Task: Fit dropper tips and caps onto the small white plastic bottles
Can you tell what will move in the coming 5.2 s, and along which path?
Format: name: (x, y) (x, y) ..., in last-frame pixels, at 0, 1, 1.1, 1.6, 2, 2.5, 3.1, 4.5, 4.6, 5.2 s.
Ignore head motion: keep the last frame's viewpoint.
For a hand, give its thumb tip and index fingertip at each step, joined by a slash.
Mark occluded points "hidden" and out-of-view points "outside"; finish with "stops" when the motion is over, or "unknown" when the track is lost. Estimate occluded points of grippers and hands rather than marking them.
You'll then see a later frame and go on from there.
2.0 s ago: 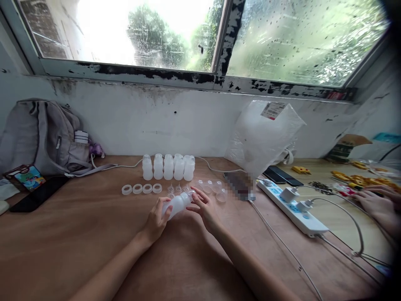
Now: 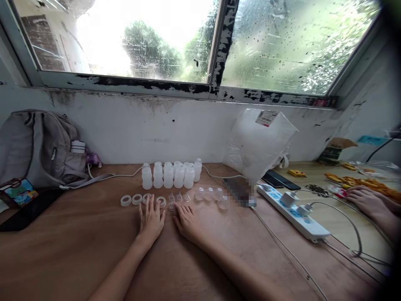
white plastic screw ring: (161, 201) (168, 212) (172, 214) (173, 215) (176, 214) (175, 218) (175, 219) (173, 223) (173, 223) (175, 219)
clear dropper tip: (173, 207) (171, 215) (174, 218) (174, 213) (176, 213) (176, 217) (175, 218) (173, 222) (173, 222) (174, 219)
left hand: (163, 211)/(162, 202) (172, 217)/(171, 205) (172, 221)/(174, 207) (174, 222)/(172, 216) (174, 221)/(172, 206) (171, 223)/(174, 216) (171, 224)/(172, 219) (173, 217)/(170, 223) (173, 218)/(170, 223) (176, 222)/(175, 219)
right hand: (176, 218)/(172, 205) (175, 228)/(172, 208) (176, 226)/(173, 208) (181, 214)/(178, 206) (179, 215)/(177, 209) (178, 223)/(175, 215) (177, 225)/(173, 217) (175, 218)/(168, 220) (175, 218)/(168, 220) (177, 218)/(174, 217)

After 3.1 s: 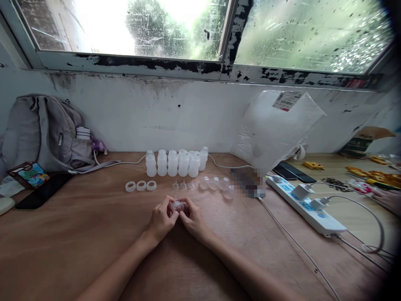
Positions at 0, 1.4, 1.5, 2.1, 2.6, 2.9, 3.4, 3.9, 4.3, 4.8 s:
clear dropper tip: (179, 205) (176, 209) (177, 209) (178, 206) (177, 206) (173, 199) (178, 201) (179, 203) (178, 205) (172, 203)
left hand: (174, 211)/(175, 206) (177, 204)/(173, 210) (177, 205)/(173, 210) (179, 209)/(178, 206) (176, 211)/(177, 206) (171, 204)/(169, 200) (178, 210)/(178, 195) (180, 212)/(176, 199) (178, 212)/(180, 199) (173, 206)/(173, 200)
right hand: (180, 212)/(176, 204) (178, 205)/(171, 207) (179, 205)/(171, 207) (181, 205)/(177, 204) (180, 210)/(179, 209) (181, 205)/(182, 188) (185, 201)/(184, 202) (186, 200)/(186, 203) (184, 201)/(184, 203) (187, 199)/(185, 198)

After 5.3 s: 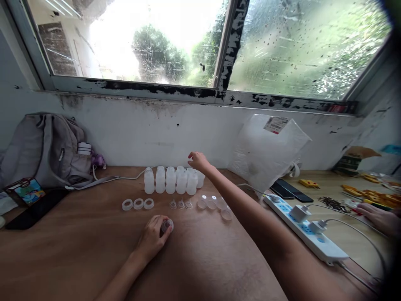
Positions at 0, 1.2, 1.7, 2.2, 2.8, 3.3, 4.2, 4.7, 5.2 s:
white plastic bottle: (190, 173) (196, 191) (190, 224) (184, 225) (187, 226) (188, 226) (185, 230) (186, 229) (189, 232)
white plastic screw ring: (168, 226) (163, 219) (163, 219) (171, 221) (172, 222) (172, 222) (169, 227) (170, 225) (174, 223)
clear dropper tip: (167, 224) (165, 216) (164, 217) (165, 220) (167, 220) (167, 220) (162, 226) (163, 224) (169, 220)
left hand: (169, 227)/(170, 222) (161, 216)/(163, 215) (159, 215)/(165, 214) (166, 220)/(169, 217) (168, 221)/(170, 217) (168, 222)/(170, 215) (161, 217)/(163, 213) (165, 220)/(166, 216) (171, 225)/(172, 218)
right hand: (190, 161)/(188, 158) (204, 187)/(208, 175) (190, 233)/(192, 212) (189, 235)/(190, 219) (191, 234)/(190, 219) (190, 235)/(191, 219) (189, 239)/(187, 223) (190, 237)/(189, 221) (190, 235)/(189, 230)

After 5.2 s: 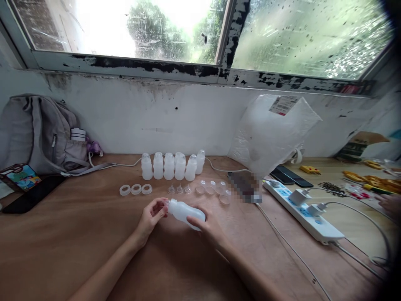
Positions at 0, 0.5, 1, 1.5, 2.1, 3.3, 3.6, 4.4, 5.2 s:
white plastic bottle: (187, 215) (181, 243) (175, 236) (177, 241) (172, 212) (164, 213) (163, 214) (160, 218) (160, 213)
white plastic screw ring: (172, 207) (162, 229) (157, 221) (158, 225) (168, 195) (175, 202) (176, 204) (175, 214) (173, 207)
clear dropper tip: (166, 203) (154, 224) (152, 216) (151, 221) (166, 188) (181, 197) (182, 200) (183, 213) (179, 205)
clear plastic dome cap: (200, 187) (200, 187) (200, 187) (200, 187) (200, 187) (203, 191) (191, 197) (184, 214) (180, 205)
left hand: (168, 207)/(170, 201) (173, 224)/(172, 225) (170, 215)/(170, 218) (169, 219)/(168, 222) (168, 207)/(173, 209) (163, 203)/(165, 200) (163, 204)/(165, 202) (154, 203)/(161, 210) (156, 201)/(160, 207)
right hand: (188, 217)/(187, 213) (185, 243)/(172, 245) (173, 251)/(171, 231) (182, 239)/(168, 241) (184, 212)/(176, 209) (200, 192)/(202, 185) (195, 200)/(192, 189) (185, 216)/(184, 210) (181, 209)/(176, 199)

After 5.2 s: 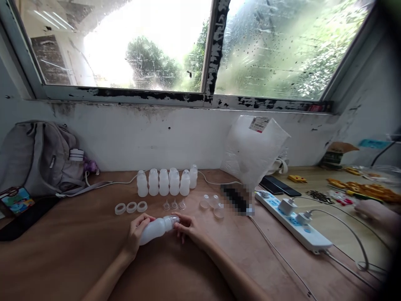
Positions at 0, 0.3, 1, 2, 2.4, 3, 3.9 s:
white plastic bottle: (154, 230) (155, 227) (188, 152) (183, 172) (184, 169) stops
white plastic screw ring: (167, 223) (167, 219) (199, 151) hidden hidden hidden hidden
clear plastic dome cap: (174, 221) (172, 216) (202, 151) hidden hidden hidden hidden
white plastic screw ring: (142, 207) (142, 207) (142, 207) (142, 204) (147, 211) (157, 221) (164, 221)
clear dropper tip: (182, 205) (182, 205) (182, 205) (182, 205) (182, 205) (183, 205) (171, 220)
left hand: (150, 218)/(154, 224) (151, 217)/(153, 218) (147, 212)/(150, 211) (147, 216)/(150, 208) (147, 217)/(148, 211) (157, 223)/(158, 210) (163, 231)/(162, 216)
right hand: (175, 224)/(171, 215) (175, 212)/(170, 211) (197, 150)/(198, 145) (181, 168)/(181, 164) (185, 166)/(184, 162) (183, 210)/(182, 203) (173, 224)/(164, 215)

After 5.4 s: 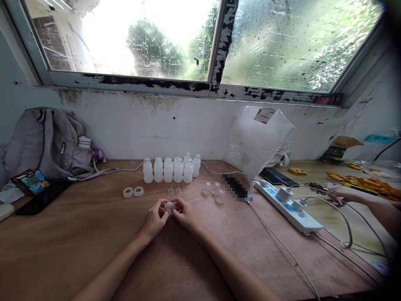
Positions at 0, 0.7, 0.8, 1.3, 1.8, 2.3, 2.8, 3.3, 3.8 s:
left hand: (168, 211)/(170, 203) (168, 210)/(169, 206) (168, 210)/(168, 206) (168, 205)/(169, 206) (168, 204)/(167, 208) stops

